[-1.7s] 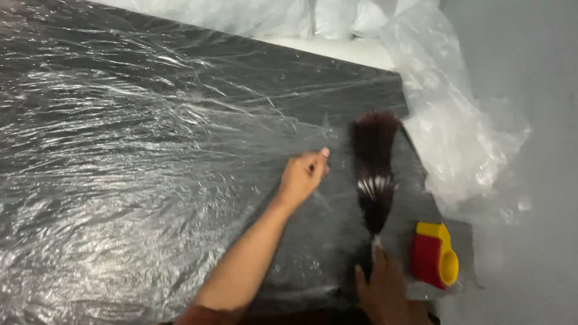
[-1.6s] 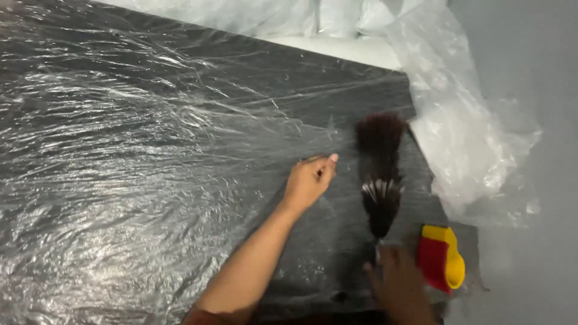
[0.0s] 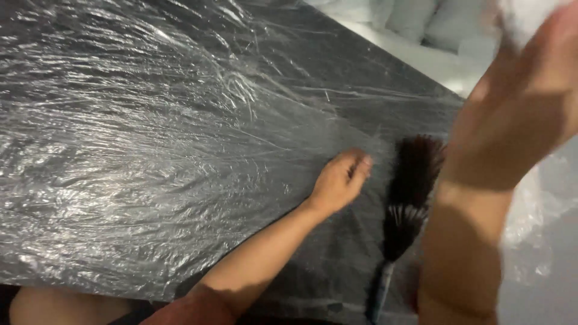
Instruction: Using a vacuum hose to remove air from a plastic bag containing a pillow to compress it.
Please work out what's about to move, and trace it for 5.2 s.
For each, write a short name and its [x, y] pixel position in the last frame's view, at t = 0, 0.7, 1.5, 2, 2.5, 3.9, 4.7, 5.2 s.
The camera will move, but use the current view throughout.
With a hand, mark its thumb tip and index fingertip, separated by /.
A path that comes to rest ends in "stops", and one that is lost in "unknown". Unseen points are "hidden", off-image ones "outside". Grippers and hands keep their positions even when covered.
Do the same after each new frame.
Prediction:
white pillow in clear plastic bag: [528, 18] [229, 210] [225, 316] outside [315, 322] outside [285, 282] [283, 291]
dark feather duster with blue handle: [406, 215] [406, 215] [406, 215] [406, 215] [406, 215] [399, 210] [269, 232] [355, 112]
left hand: [366, 162]/[367, 165] [355, 324]/[374, 299] outside outside outside outside outside outside
right hand: [573, 25]/[555, 0] outside outside outside outside [375, 273]/[388, 268] outside/[396, 323] [410, 268]/[424, 242]

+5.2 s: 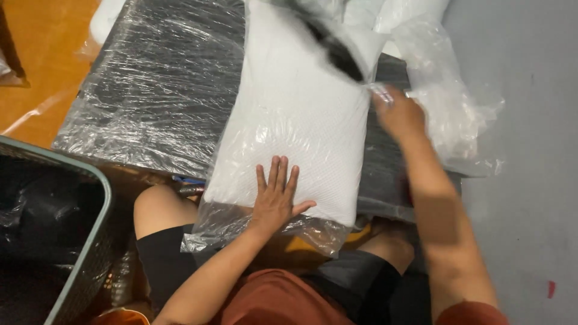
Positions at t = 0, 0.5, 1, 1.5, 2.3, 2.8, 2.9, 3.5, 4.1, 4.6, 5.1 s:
white pillow in clear plastic bag: [298, 117] [302, 111] [296, 117] [302, 116] [308, 124] [314, 121] [311, 134] [307, 124] [311, 120] [307, 114] [305, 115]
dark feather duster with blue handle: [327, 41] [422, 103] [381, 146] [285, 225] [383, 104] [287, 137] [299, 107] [362, 51] [325, 172] [292, 230] [370, 138]
left hand: [316, 204]/[297, 165] [314, 205]/[294, 162] [212, 175]/[214, 175] [203, 179]/[207, 187] [291, 193]/[263, 161] [320, 216]/[313, 222] [320, 216]/[312, 221] [318, 213]/[311, 221] [255, 241]/[260, 241] [194, 174]/[202, 173] [223, 178]/[215, 181]
right hand: [377, 98]/[384, 90] [413, 164]/[418, 160] [387, 222]/[393, 217] [342, 253]/[340, 236] [387, 170]/[392, 165] [352, 171]/[351, 158] [367, 142]/[367, 129] [388, 119]/[393, 117] [357, 234]/[376, 225] [340, 254]/[358, 247] [376, 209]/[379, 208]

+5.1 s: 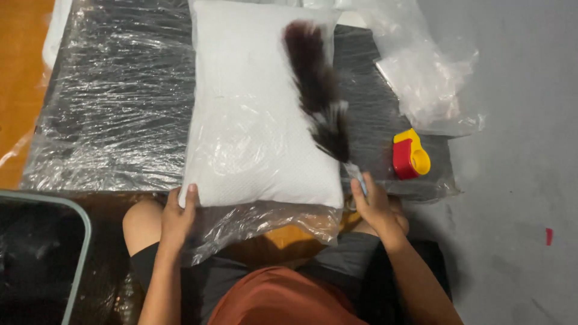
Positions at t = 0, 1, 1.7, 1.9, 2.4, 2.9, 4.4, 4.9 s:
white pillow in clear plastic bag: [262, 104] [266, 109] [264, 105] [265, 105] [265, 100] [280, 81] [258, 127] [253, 121]
dark feather duster with blue handle: [325, 113] [271, 28] [362, 108] [368, 106] [361, 119] [361, 119] [314, 101] [234, 185]
left hand: [192, 185]/[187, 189] [199, 196]/[198, 188] [188, 191]/[201, 188] [186, 187]/[194, 184] [201, 172]/[198, 175] [297, 156]/[259, 113] [236, 206]/[244, 207] [231, 234]/[228, 235]
right hand: [352, 182]/[357, 180] [324, 65]/[334, 51] [375, 168]/[382, 170] [366, 168]/[386, 156] [330, 179]/[341, 158] [282, 177]/[260, 171] [355, 169]/[355, 148] [317, 209]/[310, 196]

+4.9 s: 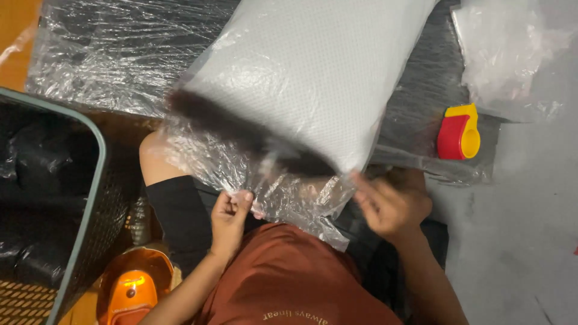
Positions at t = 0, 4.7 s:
white pillow in clear plastic bag: [303, 68] [346, 142]
dark feather duster with blue handle: [275, 149] [297, 222]
left hand: [253, 194]/[249, 193] [254, 280]/[247, 280]
right hand: [358, 190]/[354, 174] [376, 217]/[378, 207]

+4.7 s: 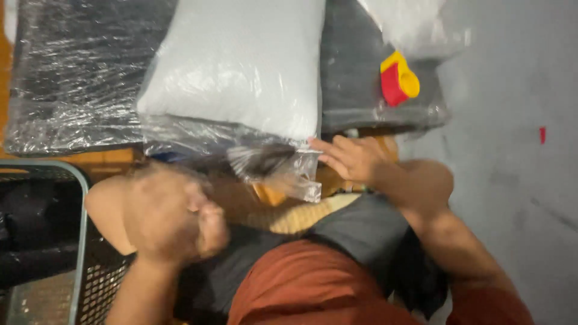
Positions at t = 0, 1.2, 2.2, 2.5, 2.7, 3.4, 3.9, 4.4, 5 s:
white pillow in clear plastic bag: [239, 54] [257, 28] [241, 26] [231, 18] [231, 18] [266, 21] [278, 11] [272, 21] [258, 14]
dark feather duster with blue handle: [248, 162] outside outside [300, 7] [257, 172] [294, 7] outside [362, 4] [362, 4]
left hand: [209, 201]/[202, 202] [194, 52]/[166, 56] [287, 119]/[271, 123] [196, 34]/[201, 49] outside/[104, 9] [190, 34]/[162, 38] [202, 43]/[176, 47] [208, 65]/[176, 55] [204, 27]/[172, 19]
right hand: [328, 150]/[326, 141] [346, 46]/[349, 38] outside [348, 75]/[351, 69] [335, 160]/[347, 154] [343, 63]/[349, 64] [364, 46]/[364, 60] [351, 50]/[358, 50] [325, 40]/[323, 52]

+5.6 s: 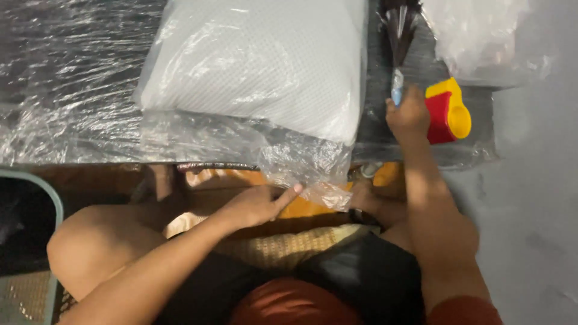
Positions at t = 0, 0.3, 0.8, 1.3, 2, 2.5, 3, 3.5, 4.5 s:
white pillow in clear plastic bag: [257, 54] [265, 56] [260, 57] [270, 39] [263, 31] [259, 39] [252, 49] [256, 42] [262, 27]
dark feather duster with blue handle: [400, 20] [405, 18] [259, 151] [295, 79] [264, 62] [433, 19] [249, 99] [280, 44] outside
left hand: [297, 184]/[283, 202] [268, 157]/[276, 165] [284, 183]/[274, 193] [288, 207]/[283, 218] [294, 162]/[270, 176] [289, 174]/[299, 171] [317, 196]/[305, 212] [333, 261]/[310, 253] [296, 146]/[281, 148]
right hand: [386, 101]/[406, 90] [419, 83]/[419, 83] [359, 161]/[365, 154] [371, 142]/[371, 135] [318, 146]/[321, 139] [418, 81]/[420, 93] [343, 156]/[350, 150] [358, 129]/[362, 113] outside

